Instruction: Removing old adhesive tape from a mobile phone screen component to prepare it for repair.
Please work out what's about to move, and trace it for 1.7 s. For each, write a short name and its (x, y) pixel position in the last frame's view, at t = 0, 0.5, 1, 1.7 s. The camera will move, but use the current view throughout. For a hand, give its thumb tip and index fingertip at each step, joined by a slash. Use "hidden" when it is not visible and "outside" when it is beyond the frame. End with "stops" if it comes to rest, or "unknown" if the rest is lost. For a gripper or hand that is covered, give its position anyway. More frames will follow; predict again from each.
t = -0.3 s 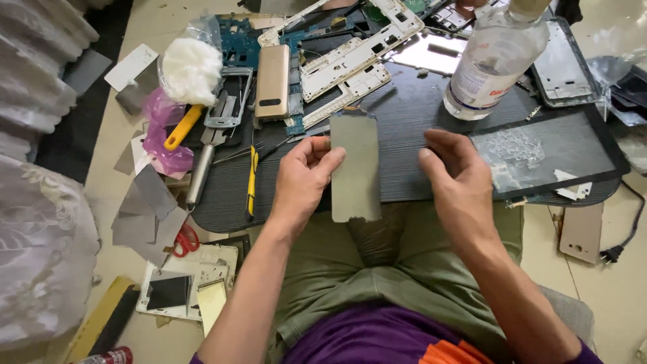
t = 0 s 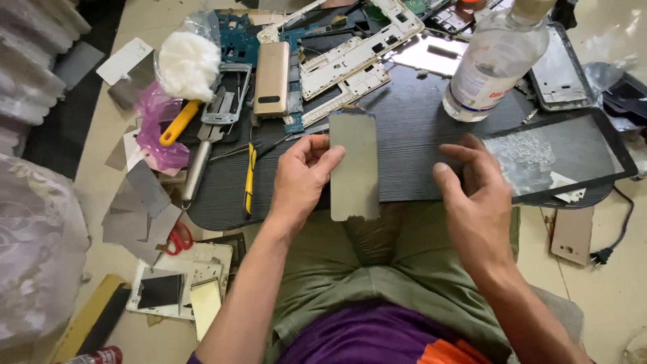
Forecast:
right hand: (438, 165)/(443, 144) (415, 181)/(462, 139) (438, 171)/(504, 142) (436, 175)/(497, 143)

